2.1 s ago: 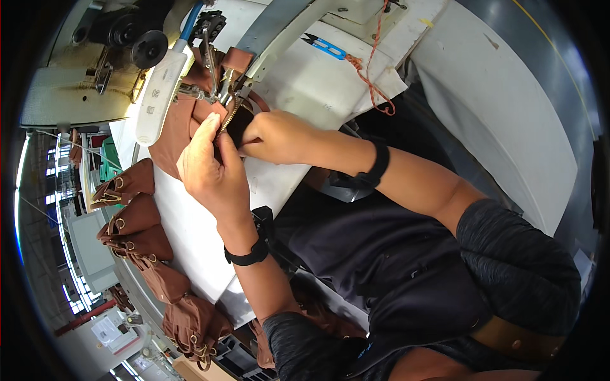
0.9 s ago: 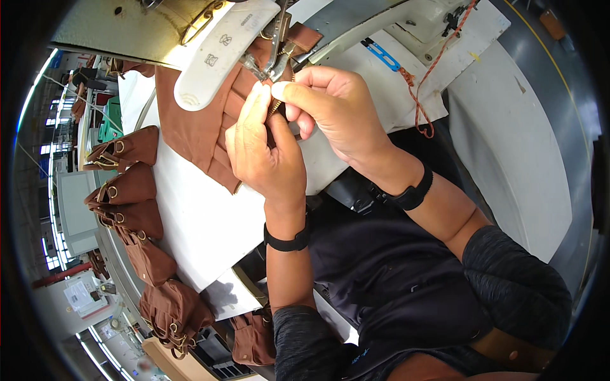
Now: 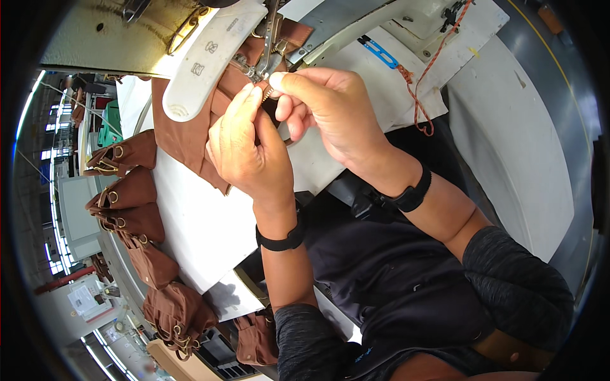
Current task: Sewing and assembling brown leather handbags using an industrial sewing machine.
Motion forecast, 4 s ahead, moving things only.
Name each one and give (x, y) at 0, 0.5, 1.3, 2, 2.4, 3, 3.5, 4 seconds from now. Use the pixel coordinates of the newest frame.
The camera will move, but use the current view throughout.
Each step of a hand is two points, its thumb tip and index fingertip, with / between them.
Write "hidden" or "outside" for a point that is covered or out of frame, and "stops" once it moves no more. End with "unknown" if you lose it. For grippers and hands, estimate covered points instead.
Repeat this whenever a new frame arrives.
brown leather handbag with gold zipper: (210, 122) (205, 123) (204, 125) (203, 125) (202, 128) (195, 130) (212, 132) (246, 172)
left hand: (256, 108)/(259, 90) (258, 104)/(260, 88) (261, 103)/(260, 91) (255, 98)/(254, 88) (256, 101)/(256, 91) (249, 120)/(224, 91) (226, 72)/(233, 59) (251, 79)/(247, 66)
right hand: (279, 77)/(278, 101) (277, 77)/(284, 88) (263, 63)/(266, 75) (263, 64)/(264, 72) (265, 62)/(270, 77) (270, 79)/(274, 89) (241, 111)/(255, 131) (288, 60)/(290, 71)

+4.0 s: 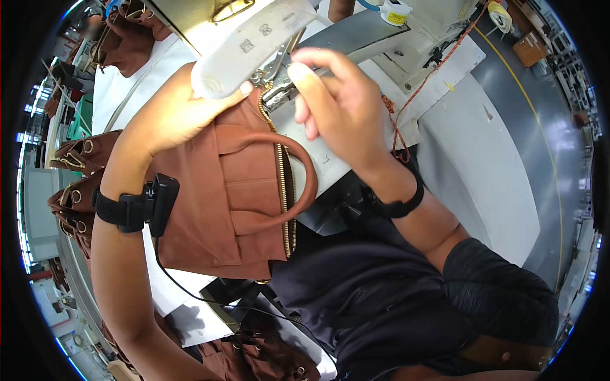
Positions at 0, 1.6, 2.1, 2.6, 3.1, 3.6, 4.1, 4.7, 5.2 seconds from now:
brown leather handbag with gold zipper: (229, 186) (278, 196) (275, 202) (278, 199) (277, 204) (278, 204) (267, 216) (277, 205) (283, 205)
left hand: (251, 87)/(244, 75) (249, 92)/(258, 83) (249, 94)/(257, 81) (249, 92)/(250, 76) (241, 89)/(250, 84) (240, 94)/(251, 90) (219, 108)/(226, 101) (240, 96)/(248, 93) (233, 101)/(235, 100)

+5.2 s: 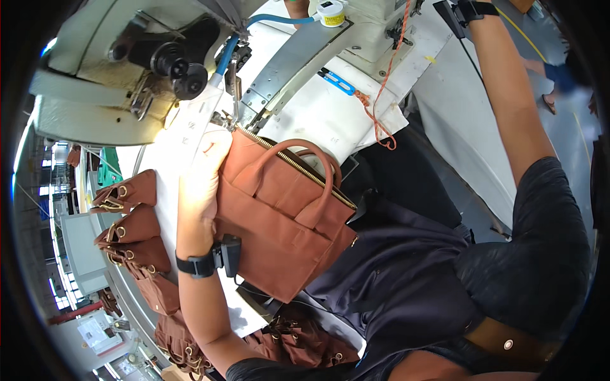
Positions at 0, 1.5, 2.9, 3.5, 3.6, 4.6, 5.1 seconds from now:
brown leather handbag with gold zipper: (281, 211) (273, 217) (278, 211) (267, 207) (267, 208) (266, 212) (273, 228)
left hand: (221, 139)/(224, 136) (189, 142)/(195, 142) (223, 135)/(225, 124) (209, 125)/(216, 114) (208, 123)/(215, 113) (190, 131)/(188, 125) (320, 221)/(308, 222)

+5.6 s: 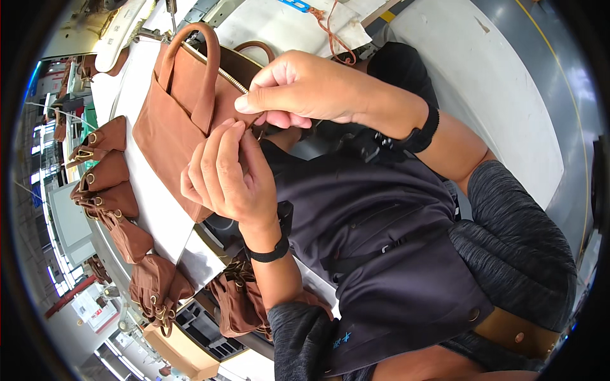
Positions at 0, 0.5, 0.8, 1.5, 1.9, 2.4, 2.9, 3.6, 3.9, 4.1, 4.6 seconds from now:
brown leather handbag with gold zipper: (195, 124) (196, 116) (193, 113) (196, 115) (197, 108) (192, 99) (193, 97) (186, 86) (182, 78) (179, 77) (178, 75)
left hand: (242, 127)/(241, 123) (241, 135)/(239, 129) (246, 135)/(242, 130) (172, 133)/(133, 129) (208, 127)/(183, 91) (281, 140)/(207, 90) (286, 132)/(204, 81) (264, 114)/(192, 74) (246, 100)/(182, 69) (248, 97)/(177, 64) (236, 88)/(186, 58)
right hand: (237, 107)/(258, 127) (237, 111)/(252, 136) (236, 120)/(268, 139) (243, 117)/(267, 135) (244, 115)/(258, 138) (252, 127)/(280, 138) (252, 115)/(280, 127) (231, 95)/(256, 111) (221, 84)/(246, 100) (218, 79)/(240, 94) (212, 74)/(229, 91)

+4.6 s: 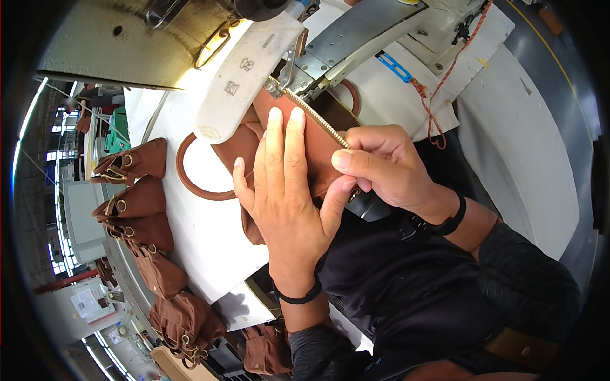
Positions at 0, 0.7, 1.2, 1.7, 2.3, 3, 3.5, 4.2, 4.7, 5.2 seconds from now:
brown leather handbag with gold zipper: (283, 138) (257, 138) (233, 136) (233, 143) (235, 141) (230, 142) (236, 134) (238, 131) (233, 129) (237, 125)
left hand: (354, 172)/(293, 117) (308, 130)/(258, 91) (311, 127)/(270, 103) (280, 127)/(271, 111) (284, 124)/(283, 110) (277, 110)/(273, 100) (269, 113)/(268, 101) (264, 112)/(266, 97) stops
right hand: (338, 156)/(353, 179) (299, 113)/(320, 138) (290, 100)/(297, 118) (298, 103)/(300, 124) (294, 103)/(294, 120) (296, 72)/(299, 87) (287, 77)/(293, 91) (282, 76)/(287, 88) (285, 78)/(293, 93) (284, 76)/(294, 92)

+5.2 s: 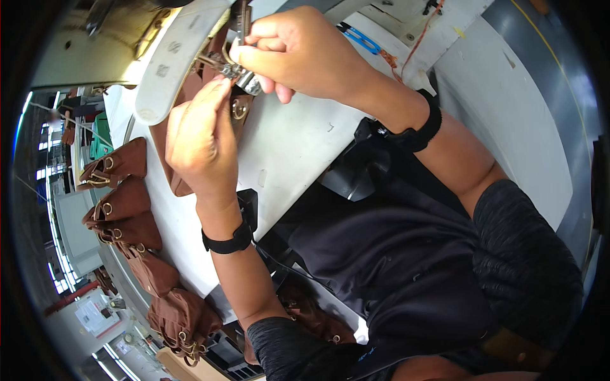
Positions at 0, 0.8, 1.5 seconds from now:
brown leather handbag with gold zipper: (200, 114) (217, 127) (247, 179)
left hand: (224, 96)/(226, 83) (200, 81)/(206, 73) (220, 85)/(220, 96)
right hand: (239, 60)/(252, 74) (255, 134)/(251, 99) (248, 110)/(245, 114)

